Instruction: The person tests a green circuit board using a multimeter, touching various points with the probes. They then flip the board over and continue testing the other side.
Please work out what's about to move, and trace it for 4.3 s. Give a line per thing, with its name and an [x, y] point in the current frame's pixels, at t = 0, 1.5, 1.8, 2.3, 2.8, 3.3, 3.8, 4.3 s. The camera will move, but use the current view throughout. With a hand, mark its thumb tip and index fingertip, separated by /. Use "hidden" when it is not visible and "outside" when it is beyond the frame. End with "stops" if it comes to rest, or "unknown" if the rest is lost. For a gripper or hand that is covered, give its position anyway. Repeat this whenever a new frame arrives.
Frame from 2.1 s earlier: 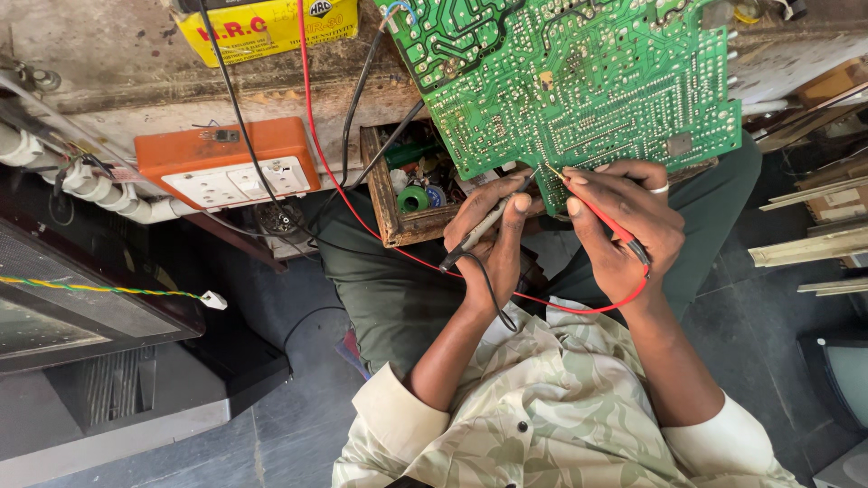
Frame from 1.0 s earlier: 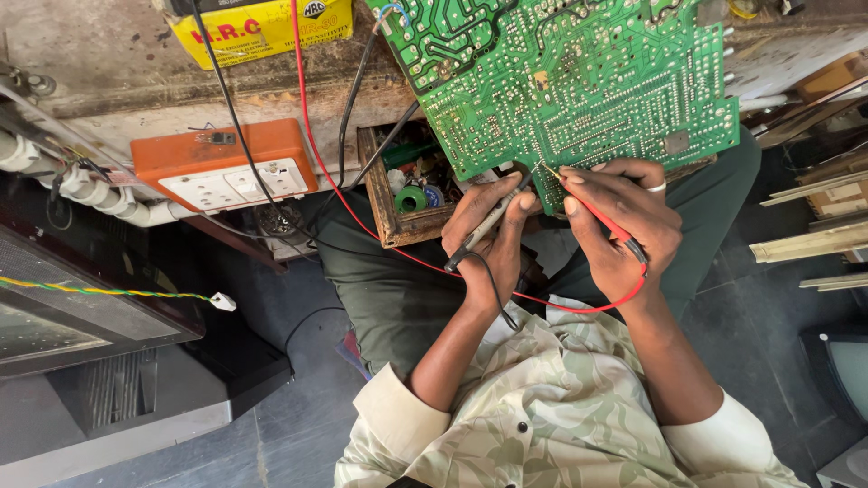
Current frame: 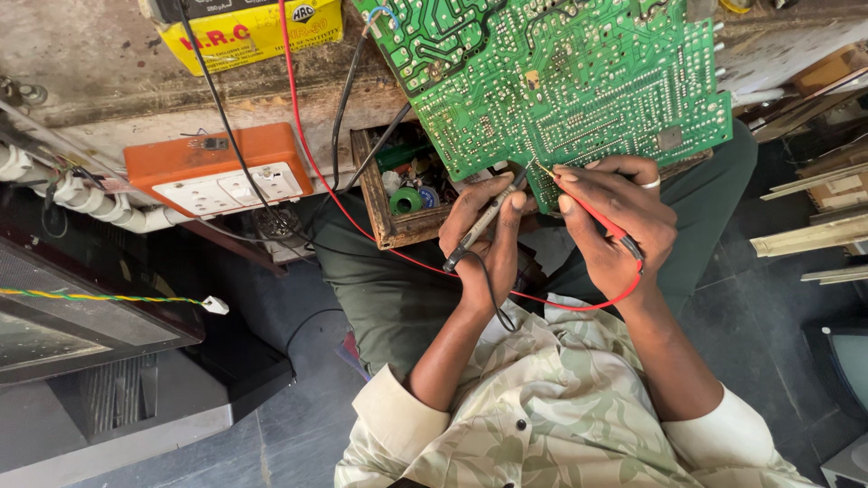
red multimeter probe: [598, 216] [600, 210] [618, 217] [650, 233] [657, 246] [646, 249] [622, 254] [611, 248]
grey-black multimeter probe: [484, 221] [481, 225] [443, 282] [392, 370] [424, 359] [433, 322] [493, 282] [508, 255]
left hand: [516, 197]/[505, 179] [514, 198]/[504, 181] [469, 257]/[453, 238] [412, 332]/[399, 317] [446, 325]/[425, 304] [457, 293]/[431, 268] [518, 254]/[506, 234] [529, 217]/[520, 202]
right hand: [557, 194]/[560, 173] [564, 191]/[567, 171] [578, 194]/[581, 181] [620, 214]/[622, 203] [633, 233]/[636, 218] [627, 240]/[626, 222] [600, 241]/[606, 223] [588, 236]/[597, 219]

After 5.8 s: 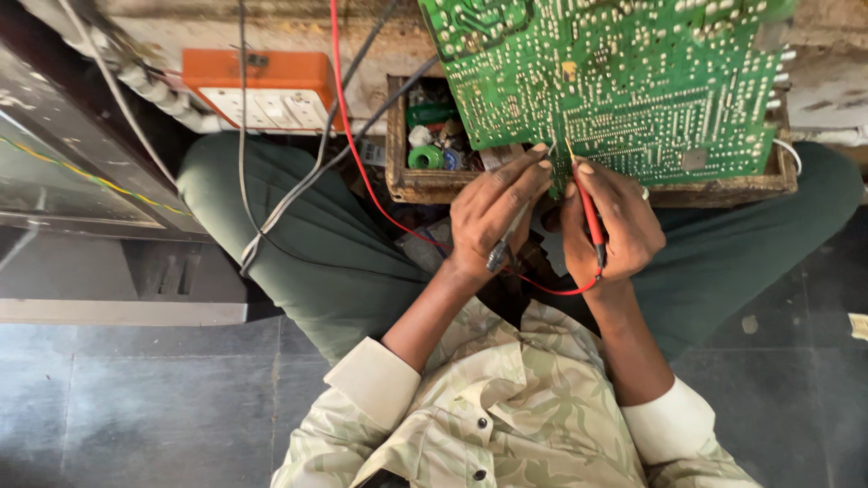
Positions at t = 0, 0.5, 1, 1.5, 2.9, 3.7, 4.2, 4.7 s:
red multimeter probe: [590, 214] [593, 210] [589, 212] [587, 211] [520, 331] [533, 288] [533, 299] hidden
grey-black multimeter probe: [515, 224] [516, 226] [515, 226] [514, 226] [519, 285] [528, 281] [530, 269] [530, 268]
left hand: [544, 184]/[545, 165] [545, 186]/[548, 165] [543, 185]/[544, 163] [542, 182]/[543, 164] [564, 256]/[556, 236] [570, 255]/[570, 231] [567, 246]/[570, 225] [562, 245]/[564, 221]
right hand: [577, 180]/[586, 164] [577, 179]/[588, 165] [573, 182]/[585, 164] [572, 180]/[582, 163] [482, 298]/[487, 253] [510, 287]/[503, 255] [514, 281]/[516, 247] [524, 278]/[560, 225]

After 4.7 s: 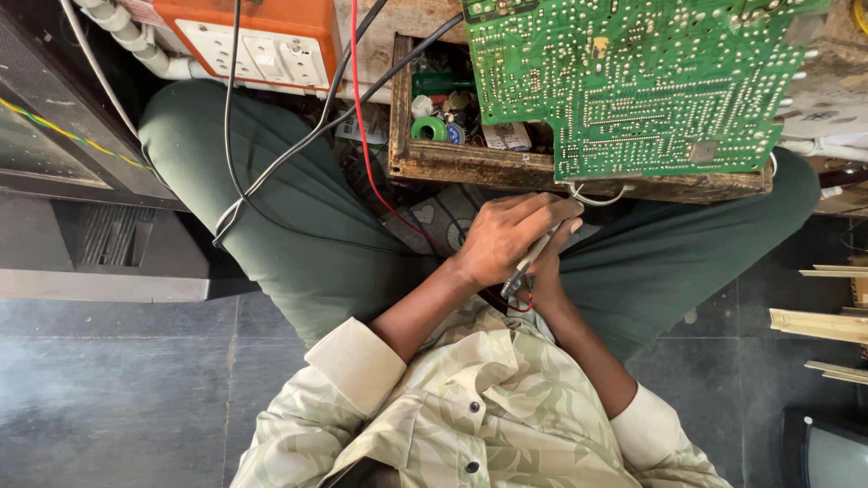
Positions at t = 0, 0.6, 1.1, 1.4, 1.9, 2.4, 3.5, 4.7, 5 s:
green and brown circuit board: [640, 60] [640, 60] [640, 60] [640, 60] [640, 60] [677, 8] [744, 155] [762, 148] [754, 143]
grey-black multimeter probe: [534, 252] [540, 249] [540, 253] [539, 252] [580, 289] hidden hidden hidden hidden
left hand: [567, 231]/[575, 207] [559, 234]/[573, 210] [568, 234]/[574, 213] [567, 232]/[572, 212] [574, 234]/[615, 214] outside [796, 423]/[850, 406] [600, 210]/[583, 217] [589, 214]/[580, 212]
right hand: [506, 266]/[546, 216] [502, 270]/[531, 219] [501, 276]/[516, 232] [504, 274]/[519, 226] [576, 264]/[578, 241] [641, 231]/[684, 166] [665, 219]/[608, 186] [672, 123]/[565, 102] [662, 116]/[551, 110]

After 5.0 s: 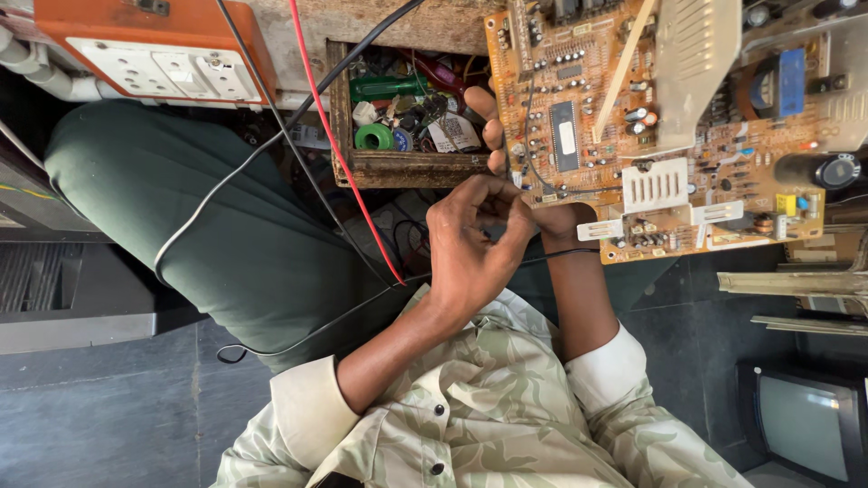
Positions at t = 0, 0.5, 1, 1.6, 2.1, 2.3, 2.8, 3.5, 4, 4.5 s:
green and brown circuit board: [671, 122] [677, 123] [669, 117] [669, 110] [659, 113] [654, 115] [663, 119] [674, 139] [657, 120] [648, 116]
left hand: [524, 201]/[516, 199] [529, 198]/[519, 200] [530, 194]/[518, 206] [512, 189]/[517, 198] [531, 194]/[517, 191] [529, 190]/[516, 190] [503, 174]/[503, 174] [497, 194]/[487, 175] [501, 184]/[468, 182] [506, 167]/[469, 191]
right hand: [588, 99]/[481, 95] [595, 103]/[485, 95] [586, 105]/[501, 84] [586, 112]/[500, 94] [584, 119]/[487, 101] [586, 119]/[482, 108] [585, 110]/[513, 74] [584, 116]/[510, 77] [571, 100]/[496, 73] [592, 101]/[500, 75]

